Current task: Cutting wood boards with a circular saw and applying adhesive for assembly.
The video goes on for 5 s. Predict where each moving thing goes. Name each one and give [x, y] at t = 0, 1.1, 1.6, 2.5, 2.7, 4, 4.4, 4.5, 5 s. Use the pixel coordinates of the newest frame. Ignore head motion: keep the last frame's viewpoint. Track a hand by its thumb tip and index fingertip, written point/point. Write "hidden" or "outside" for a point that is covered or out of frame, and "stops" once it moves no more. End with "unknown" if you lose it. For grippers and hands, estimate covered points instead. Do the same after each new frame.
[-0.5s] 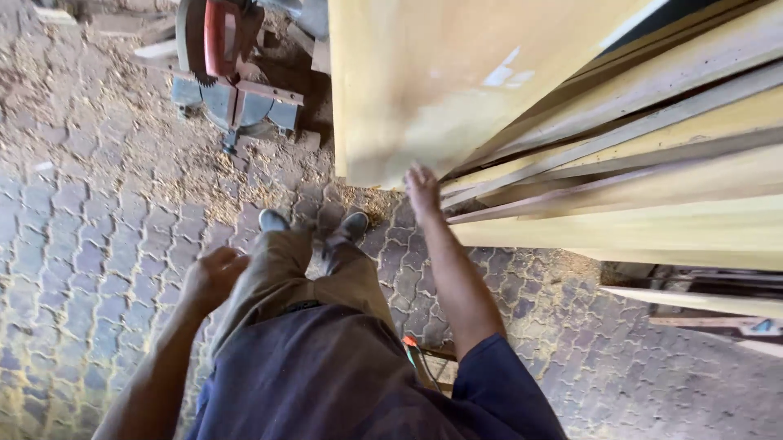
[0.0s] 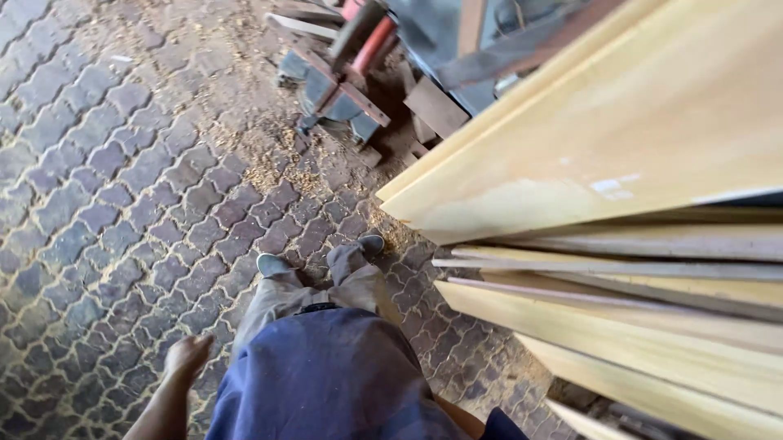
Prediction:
left hand: [216, 331]/[203, 341] [216, 413]/[224, 418] outside/[1, 310] outside outside outside outside outside outside
right hand: [404, 321]/[402, 330] [337, 254]/[345, 251] [203, 148]/[213, 153] outside outside outside outside outside outside

